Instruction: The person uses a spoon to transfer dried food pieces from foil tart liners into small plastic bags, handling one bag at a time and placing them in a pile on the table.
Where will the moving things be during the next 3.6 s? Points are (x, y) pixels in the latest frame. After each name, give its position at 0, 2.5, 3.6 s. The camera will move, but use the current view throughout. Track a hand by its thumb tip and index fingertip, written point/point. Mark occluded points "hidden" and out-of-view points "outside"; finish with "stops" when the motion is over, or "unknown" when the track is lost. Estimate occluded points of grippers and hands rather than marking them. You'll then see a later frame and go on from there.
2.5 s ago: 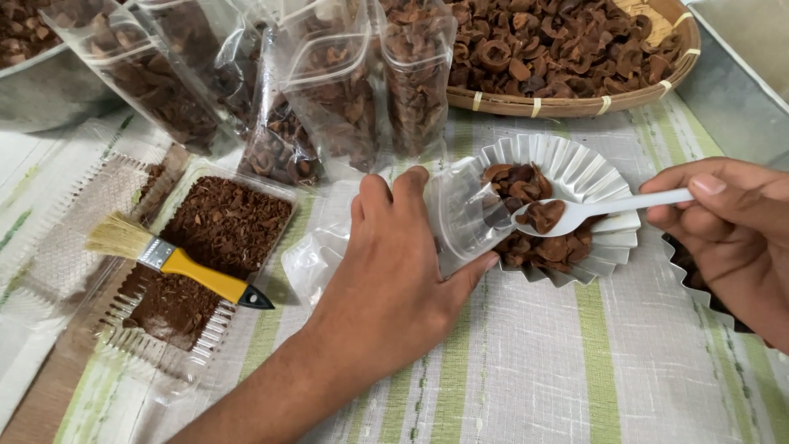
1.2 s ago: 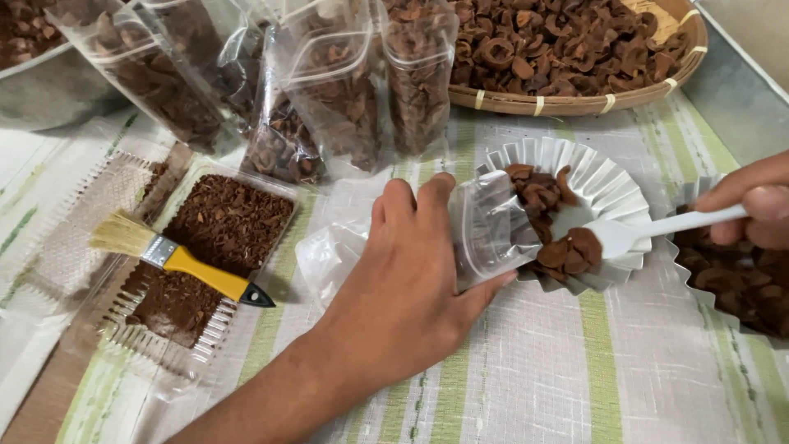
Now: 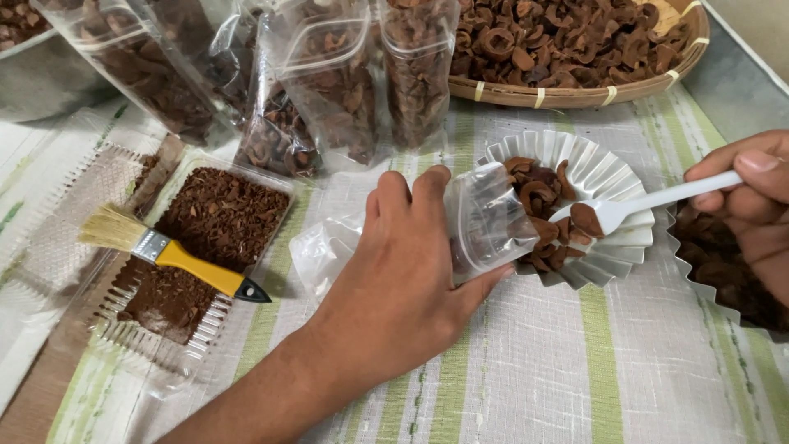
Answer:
white plastic spoon: (641, 203) (656, 218) (613, 207)
right hand: (743, 156)/(699, 173) (730, 167)/(684, 198) (700, 175)/(669, 189)

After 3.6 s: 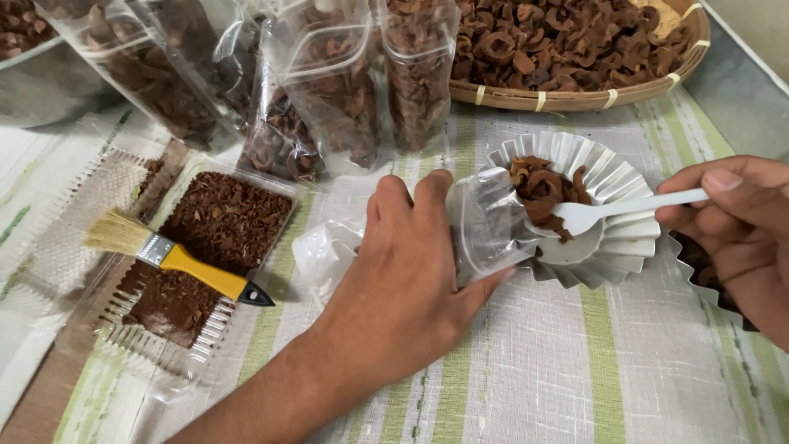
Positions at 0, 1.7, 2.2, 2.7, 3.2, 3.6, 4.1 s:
white plastic spoon: (616, 208) (634, 199) (652, 211) (659, 209) (613, 219) (598, 222) (606, 211)
left hand: (512, 281)/(450, 184) (507, 275)/(439, 180) (505, 272)/(441, 186) (505, 268)/(437, 179) stops
right hand: (704, 176)/(672, 190) outside/(696, 205) (708, 214)/(663, 208) (740, 165)/(698, 199) (664, 198)/(630, 205) (675, 198)/(623, 206) (688, 189)/(633, 199)

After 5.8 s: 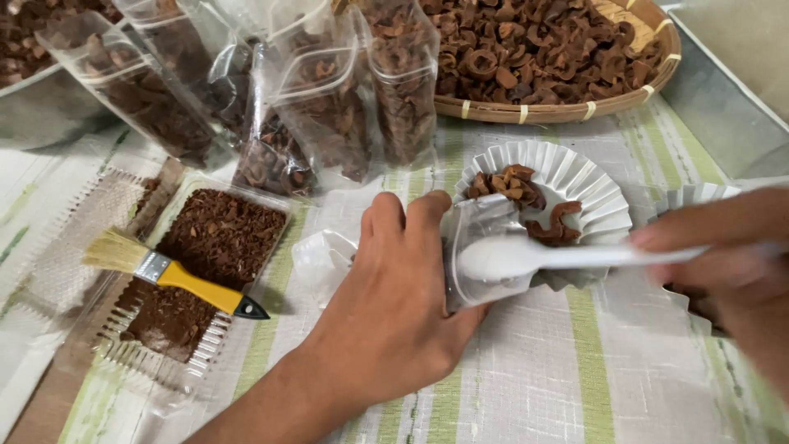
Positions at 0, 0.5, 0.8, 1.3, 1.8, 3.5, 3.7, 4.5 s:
white plastic spoon: (586, 257) (662, 223) (638, 211) (644, 195) (623, 232) (611, 230) (607, 232) (594, 241)
clear plastic zip bag: (417, 259) (408, 256) (403, 254) (403, 253) (403, 255) (414, 261) (404, 257) (400, 257)
left hand: (500, 299)/(451, 212) (492, 295)/(435, 201) (492, 279)/(430, 201) (490, 278)/(432, 208) (489, 280)/(433, 213) (489, 300)/(448, 215) (489, 288)/(431, 203) (485, 283)/(429, 206)
right hand: (717, 252)/(652, 247) (718, 198)/(677, 214) (702, 182)/(668, 198) (709, 169)/(678, 179) (684, 197)/(649, 212) (763, 216)/(687, 204) unknown

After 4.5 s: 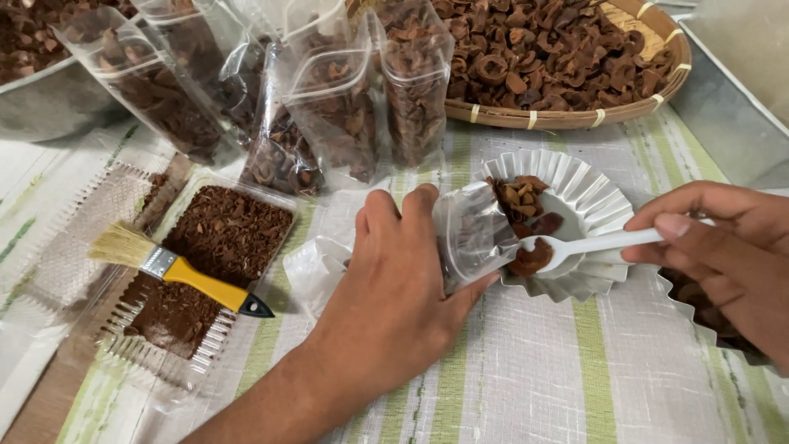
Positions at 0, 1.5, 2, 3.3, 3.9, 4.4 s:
white plastic spoon: (600, 243) (540, 295) (543, 287) (596, 226) (588, 227) (598, 211)
clear plastic zip bag: (409, 253) (417, 266) (422, 269) (403, 252) stops
left hand: (493, 281)/(439, 203) (498, 302)/(459, 233) (497, 308)/(465, 226) (489, 271)/(432, 206) (487, 274)/(433, 221) (489, 276)/(434, 218)
right hand: (665, 220)/(641, 231) (592, 311)/(547, 283) (653, 271)/(592, 267) (662, 231)/(611, 215) (650, 208)/(605, 212) (664, 191)/(619, 197)

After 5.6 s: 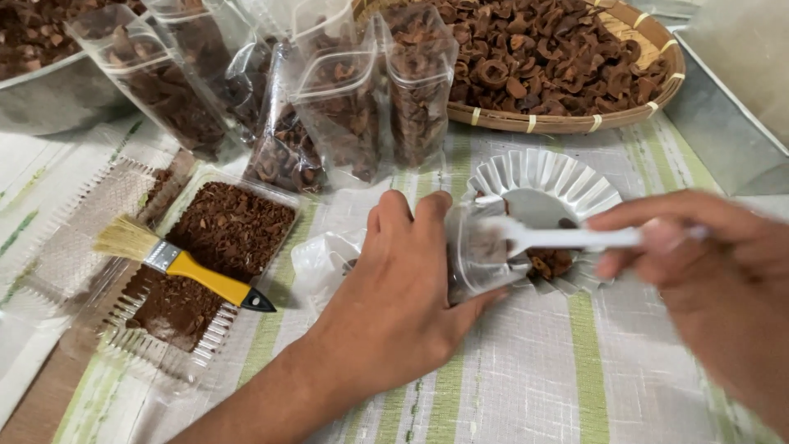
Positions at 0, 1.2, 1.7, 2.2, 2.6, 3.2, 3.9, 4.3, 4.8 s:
white plastic spoon: (579, 238) (659, 225) (651, 239) (624, 235) (605, 240) (630, 223) (639, 209) (597, 204) (624, 202)
left hand: (501, 295)/(449, 219) (494, 295)/(446, 241) (495, 292)/(441, 227) (497, 292)/(441, 240) (498, 290)/(441, 233) (500, 293)/(440, 211) (503, 297)/(452, 212) (502, 286)/(445, 212) (503, 280)/(444, 213)
right hand: (660, 232)/(607, 225) (732, 220)/(689, 217) (707, 198)/(676, 222) (679, 205)/(651, 225) (674, 208)/(640, 223) (713, 193)/(680, 206) (758, 217)/(698, 204) (676, 201)/(631, 190) (688, 178)/(648, 191)

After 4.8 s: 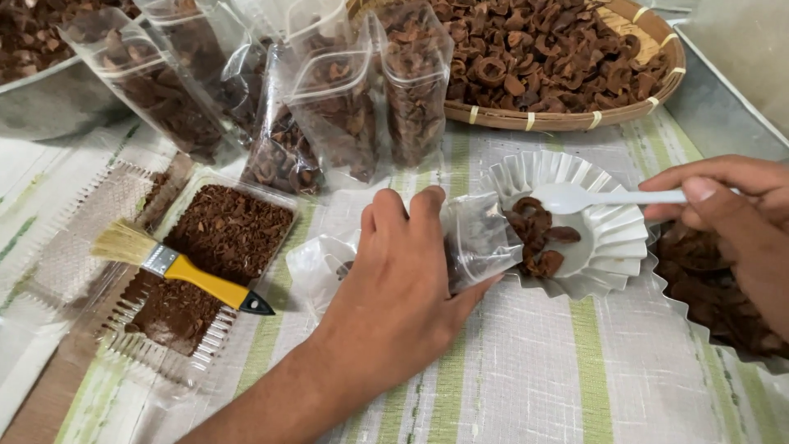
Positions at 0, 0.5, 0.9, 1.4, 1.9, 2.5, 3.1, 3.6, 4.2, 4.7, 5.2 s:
white plastic spoon: (623, 197) (614, 225) (624, 216) (633, 208) (572, 234) (532, 263) (647, 201) (642, 230) (601, 238) (626, 223) (622, 220)
left hand: (500, 278)/(440, 211) (496, 282)/(441, 219) (499, 281)/(440, 215) (503, 280)/(440, 205) (505, 287)/(444, 204) (497, 298)/(424, 198) (497, 285)/(427, 233) (499, 283)/(434, 227) (496, 280)/(432, 235) (500, 282)/(430, 214) (511, 310)/(447, 209)
right hand: (686, 172)/(646, 186) (684, 202)/(644, 211) (700, 190)/(657, 201) (714, 181)/(671, 190) (661, 211)/(613, 214) (621, 271)/(566, 254) (736, 178)/(693, 179) (712, 195)/(670, 211) (669, 204)/(628, 224) (708, 188)/(670, 206) (717, 180)/(669, 199)

